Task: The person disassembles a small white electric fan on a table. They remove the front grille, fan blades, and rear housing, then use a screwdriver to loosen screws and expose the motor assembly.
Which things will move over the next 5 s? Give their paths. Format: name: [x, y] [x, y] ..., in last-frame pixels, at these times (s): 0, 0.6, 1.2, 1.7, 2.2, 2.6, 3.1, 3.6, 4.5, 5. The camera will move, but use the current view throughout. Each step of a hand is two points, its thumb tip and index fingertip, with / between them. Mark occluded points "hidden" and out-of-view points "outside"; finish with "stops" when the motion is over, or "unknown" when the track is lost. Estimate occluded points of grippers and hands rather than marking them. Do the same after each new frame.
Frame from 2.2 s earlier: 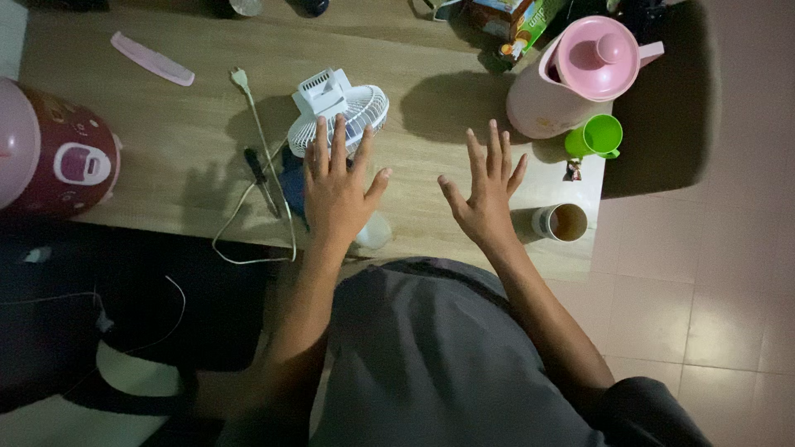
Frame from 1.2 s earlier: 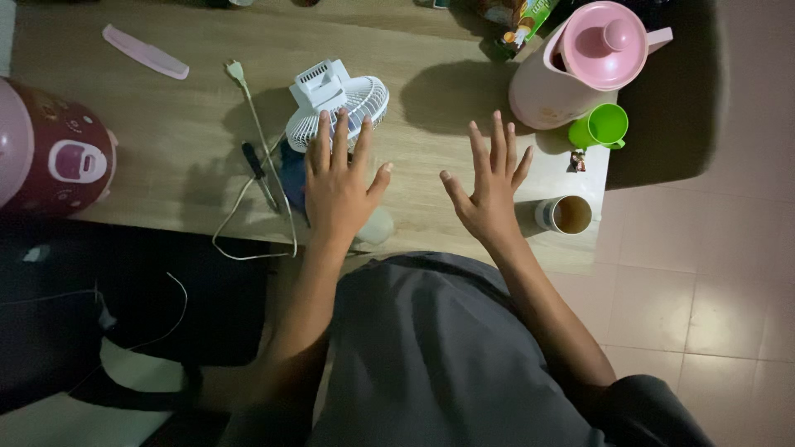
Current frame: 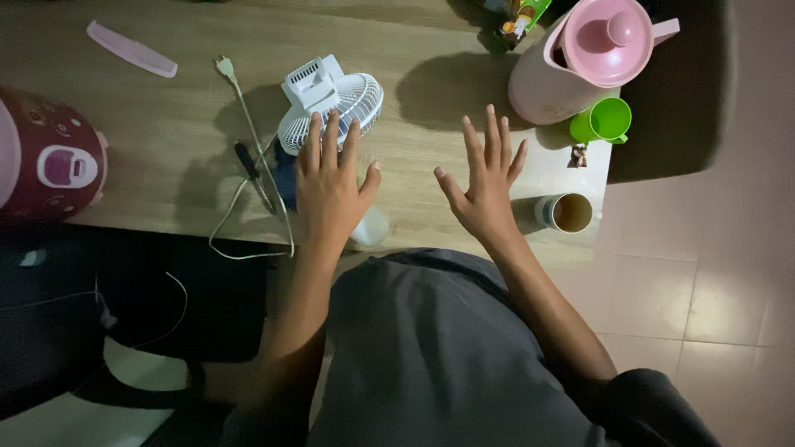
white spray bottle with red nozzle: [370, 225] [370, 225] [370, 225] [370, 225] [370, 225] [359, 202] [358, 174] [369, 185] [368, 185] [382, 168]
left hand: [375, 167]/[353, 123] [376, 168]/[354, 125] [363, 166]/[344, 128] [323, 181]/[303, 147] [264, 180]/[252, 170] [320, 158]/[308, 140] [335, 170]/[313, 155] [342, 172]/[316, 153] [319, 182]/[308, 155] [311, 220]/[316, 185]
right hand: [437, 174]/[465, 121] [432, 175]/[459, 122] [417, 187]/[442, 127] [375, 205]/[383, 146] [311, 224]/[306, 165] [330, 195]/[330, 162] [338, 155]/[346, 127] [360, 147]/[366, 127] [338, 147]/[351, 129] [342, 146]/[356, 130]

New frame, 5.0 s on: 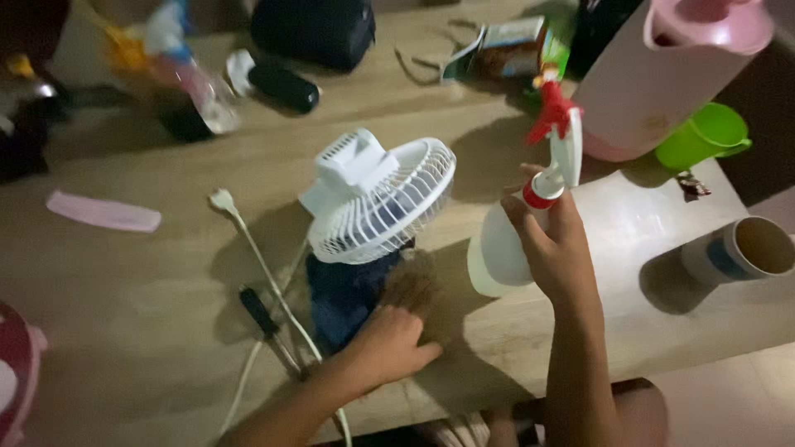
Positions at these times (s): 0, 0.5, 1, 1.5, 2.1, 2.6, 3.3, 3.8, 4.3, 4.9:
white spray bottle with red nozzle: [509, 236] [504, 246] [493, 244] [495, 242] [497, 250] [507, 272] [536, 264] [543, 259] [534, 232] [505, 216]
dark blue frayed cloth: [345, 292] [345, 292] [345, 292] [345, 292] [339, 317] [351, 357] [422, 328] stops
left hand: [436, 344]/[428, 281] [438, 300]/[430, 279] [426, 296]/[425, 272] [438, 305]/[432, 284] [421, 287]/[418, 261] [390, 334]/[386, 309] [420, 316]/[421, 276] [417, 310]/[416, 300] [295, 294]/[282, 295] [276, 296]/[243, 265]
right hand: [506, 201]/[520, 170] [492, 215]/[510, 206] [513, 213]/[513, 201] [508, 216]/[519, 202] [484, 238]/[512, 198] [493, 242]/[512, 214] [545, 242]/[545, 209] [548, 245]/[520, 201] [541, 213]/[528, 174] [484, 327]/[472, 269]

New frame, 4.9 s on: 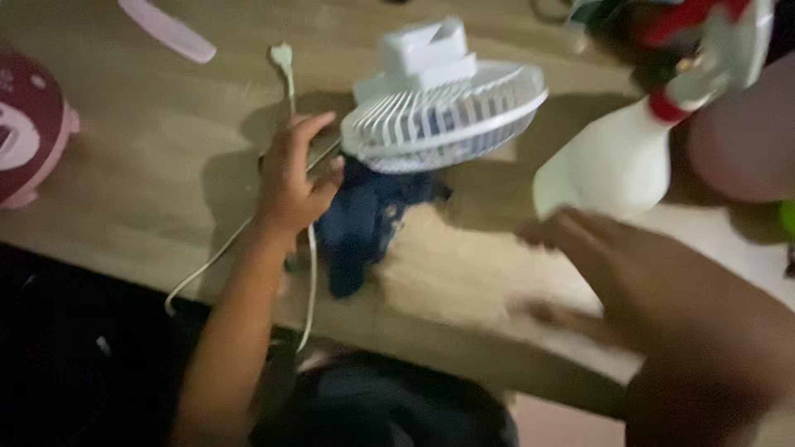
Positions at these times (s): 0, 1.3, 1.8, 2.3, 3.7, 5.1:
small white electric fan: [437, 97] [455, 98] [474, 61] [448, 112] [449, 124] [465, 240]
white front fan grille: [452, 142] [468, 150] [491, 90] [445, 90] [450, 93] [449, 232]
translucent blue fan blades: [441, 122] [464, 127] [484, 88] [443, 98] [449, 100] [449, 231]
dark blue frayed cloth: [363, 217] [363, 217] [363, 217] [363, 217] [329, 105] [324, 127]
left hand: [345, 160]/[326, 116] [361, 126]/[390, 79] [383, 129]/[406, 71] [330, 84]/[352, 70] [329, 52]/[329, 21] [301, 257]/[302, 211]
right hand: [541, 270]/[548, 212] [488, 135]/[488, 124] [529, 102]/[518, 124] [492, 109]/[531, 48] [409, 231]/[431, 157] [563, 262]/[556, 283]

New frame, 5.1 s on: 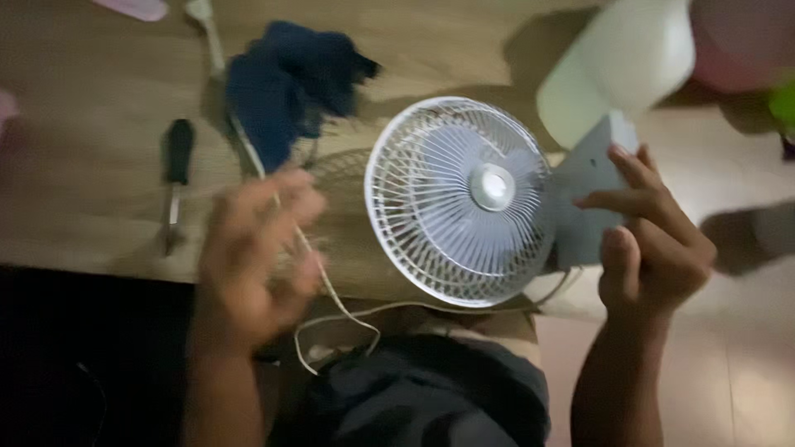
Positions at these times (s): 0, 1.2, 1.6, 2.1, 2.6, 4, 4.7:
small white electric fan: [497, 201] [551, 207] [559, 221] [552, 199] [524, 220] [525, 219] [518, 209]
white front fan grille: [478, 195] [497, 199] [510, 213] [501, 194] [475, 216] [477, 217] [459, 208]
translucent blue fan blades: [478, 194] [505, 205] [516, 217] [511, 200] [490, 220] [496, 219] [471, 209]
left hand: [320, 247]/[314, 196] [460, 180]/[451, 131] [443, 199]/[461, 150] [448, 198]/[458, 150] [487, 223]/[500, 173] [525, 304]/[529, 170] [467, 186]/[418, 116]
right hand: [624, 216]/[601, 235] [675, 212]/[720, 181] [700, 272]/[754, 250] [546, 295]/[586, 237] [543, 298]/[546, 237] [544, 292]/[530, 233] [534, 287]/[530, 227]

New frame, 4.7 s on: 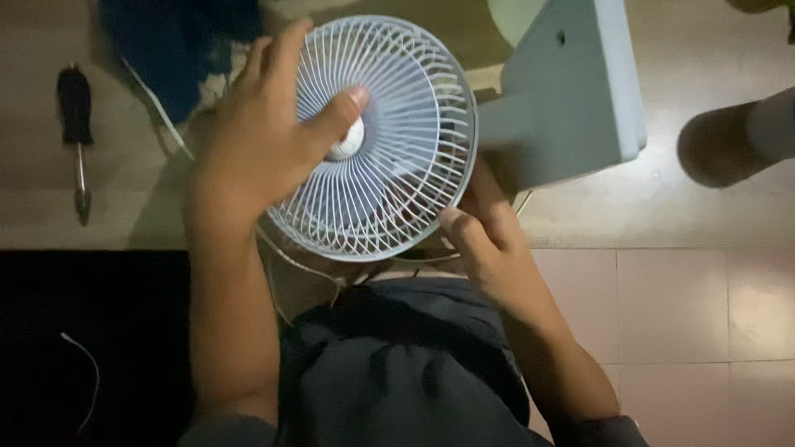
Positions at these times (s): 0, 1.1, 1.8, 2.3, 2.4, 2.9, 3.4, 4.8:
small white electric fan: [422, 130] [420, 122] [420, 132] [414, 135] [409, 139] [406, 130] [407, 143] [387, 141]
white front fan grille: [355, 137] [367, 129] [389, 133] [402, 137] [399, 143] [396, 126] [407, 151] [425, 137]
translucent blue fan blades: [370, 137] [379, 135] [397, 136] [406, 142] [403, 147] [399, 132] [405, 149] [405, 143]
left hand: [357, 109]/[299, 33] [347, 78]/[285, 48] [409, 184]/[362, 63] [431, 189]/[364, 75] [427, 193]/[356, 79] [405, 159]/[329, 29] [405, 170]/[328, 64] [395, 269]/[388, 220]
right hand: [449, 215]/[447, 151] [486, 189]/[480, 134] [468, 233]/[441, 205] [456, 266]/[453, 206] [460, 262]/[454, 204] [457, 253]/[459, 188] [460, 258]/[477, 180] [431, 203]/[449, 135]

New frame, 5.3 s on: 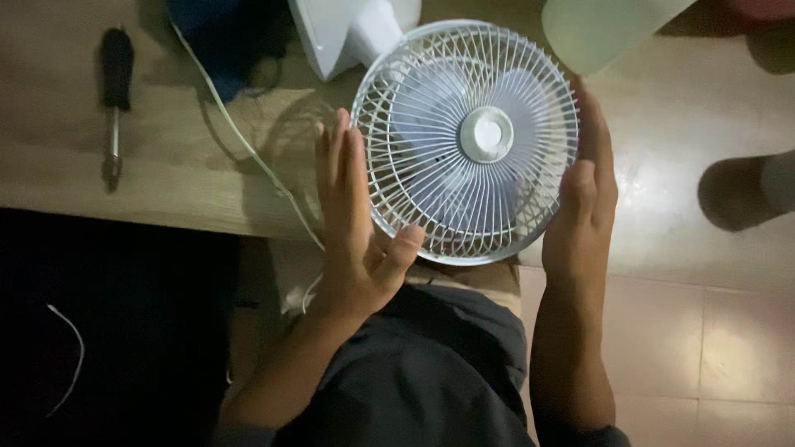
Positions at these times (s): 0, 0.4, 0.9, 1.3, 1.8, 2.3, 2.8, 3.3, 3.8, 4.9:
small white electric fan: [441, 122] [452, 101] [451, 92] [456, 106] [457, 97] [463, 92] [463, 106] [415, 97] [416, 100] [417, 110]
white front fan grille: [478, 138] [477, 132] [484, 129] [698, 133] [619, 147] [611, 134] [643, 150] stops
translucent blue fan blades: [472, 142] [474, 130] [477, 125] [474, 133] [461, 133] [466, 127] [477, 139] [423, 123] [414, 119] [486, 157]
left hand: [411, 224]/[347, 142] [426, 207]/[376, 112] [441, 209]/[391, 113] [448, 207]/[424, 142] [427, 199]/[409, 153] [435, 196]/[420, 149] [418, 194]/[419, 149] [386, 142]/[364, 124] [421, 139]/[385, 127] [392, 167]/[395, 141]
right hand: [585, 164]/[579, 96] [570, 176]/[592, 94] [643, 154]/[624, 92] outside [602, 231]/[607, 214] [596, 225]/[602, 207] [577, 220]/[594, 179] [466, 112]/[495, 64] [423, 106]/[442, 129] [517, 172]/[534, 198]

